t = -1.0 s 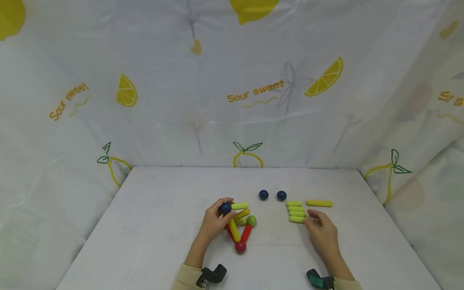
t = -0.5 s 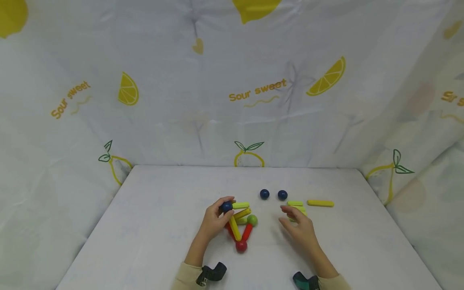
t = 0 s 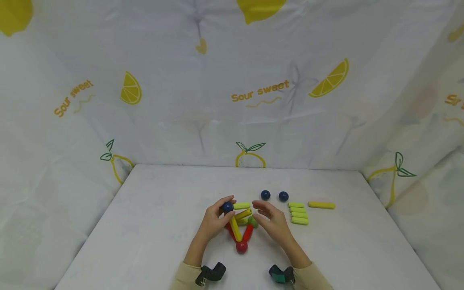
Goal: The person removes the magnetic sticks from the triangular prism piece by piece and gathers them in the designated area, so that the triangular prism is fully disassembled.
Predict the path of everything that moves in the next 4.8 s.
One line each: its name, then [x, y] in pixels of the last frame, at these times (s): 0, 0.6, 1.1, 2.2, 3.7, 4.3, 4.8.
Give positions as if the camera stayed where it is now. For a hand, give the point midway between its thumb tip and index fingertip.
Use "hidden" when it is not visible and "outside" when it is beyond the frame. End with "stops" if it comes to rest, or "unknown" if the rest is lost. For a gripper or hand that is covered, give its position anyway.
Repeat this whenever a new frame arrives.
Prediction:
short lime-green magnetic stick: [242, 206] [242, 206] [243, 205] [298, 213] [300, 226] stops
right hand: [258, 210] [250, 206] [251, 205] [308, 214] [317, 223] [289, 215] [261, 210]

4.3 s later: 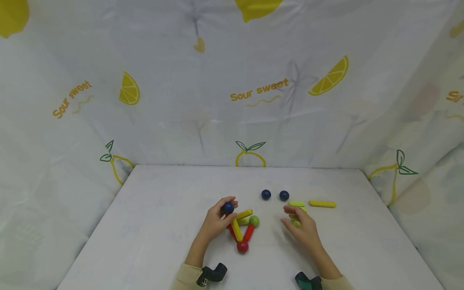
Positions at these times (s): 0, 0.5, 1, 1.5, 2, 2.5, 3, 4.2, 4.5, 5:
long yellow magnetic stick: [244, 214] [244, 214] [244, 216] [247, 211] [271, 201] [316, 201] [326, 207] stops
right hand: [289, 214] [261, 209] [252, 216] [256, 213] [285, 200] [331, 199] [342, 206] [344, 210] [347, 208] [327, 199]

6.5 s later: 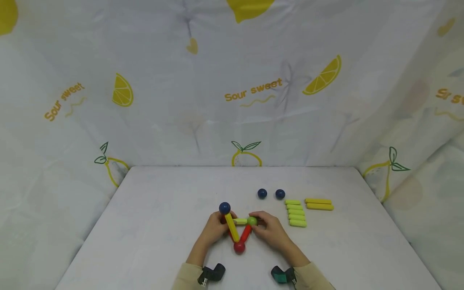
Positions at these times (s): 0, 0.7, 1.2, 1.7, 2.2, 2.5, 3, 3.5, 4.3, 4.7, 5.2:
green magnetic ball: [252, 222] [258, 217] [261, 217] [269, 205] stops
left hand: [241, 221] [239, 220] [240, 220] [239, 220] [240, 220] [240, 219] [239, 218] [234, 215] [241, 216] stops
right hand: [256, 222] [262, 218] [265, 218] [273, 205] [274, 201] [275, 201] [253, 206] [236, 205] stops

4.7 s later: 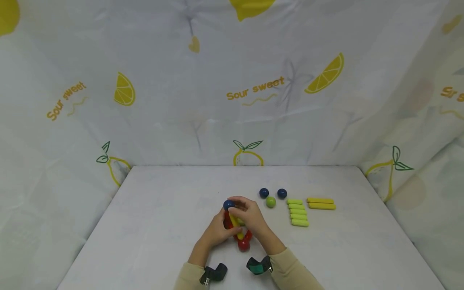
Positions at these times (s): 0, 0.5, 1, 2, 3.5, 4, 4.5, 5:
dark blue magnetic ball: [228, 205] [231, 205] [232, 203] [254, 202] stops
right hand: [234, 204] [236, 204] [239, 202] [259, 202] [238, 211] [232, 211] stops

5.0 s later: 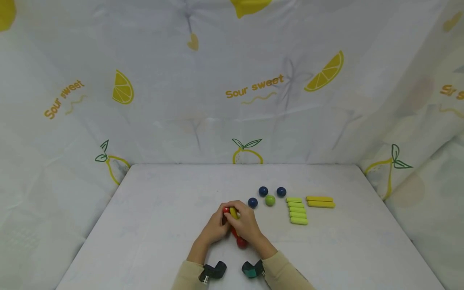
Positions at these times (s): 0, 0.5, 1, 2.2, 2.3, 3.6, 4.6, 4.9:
short red magnetic stick: [226, 211] [228, 210] [230, 208] [281, 214] [288, 217] [300, 226] stops
right hand: [231, 211] [232, 210] [234, 206] [290, 213] [297, 216] [315, 226] [249, 214] [243, 213]

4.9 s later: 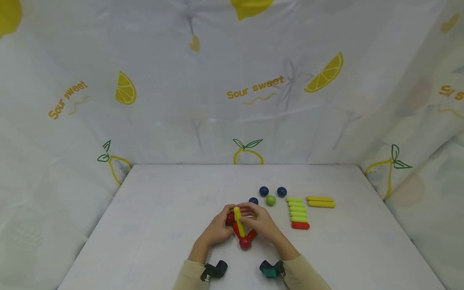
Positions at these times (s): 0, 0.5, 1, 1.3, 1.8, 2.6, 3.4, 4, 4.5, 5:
long yellow magnetic stick: [240, 222] [240, 222] [241, 222] [242, 221] [257, 206] [326, 207] [324, 209] stops
left hand: [240, 218] [240, 219] [244, 220] [249, 224] [249, 224] [247, 222] [247, 221] [247, 221] [245, 220] [242, 217]
right hand: [243, 212] [242, 213] [242, 213] [245, 212] [267, 201] [340, 206] [343, 210] [345, 212] [345, 207] [296, 206]

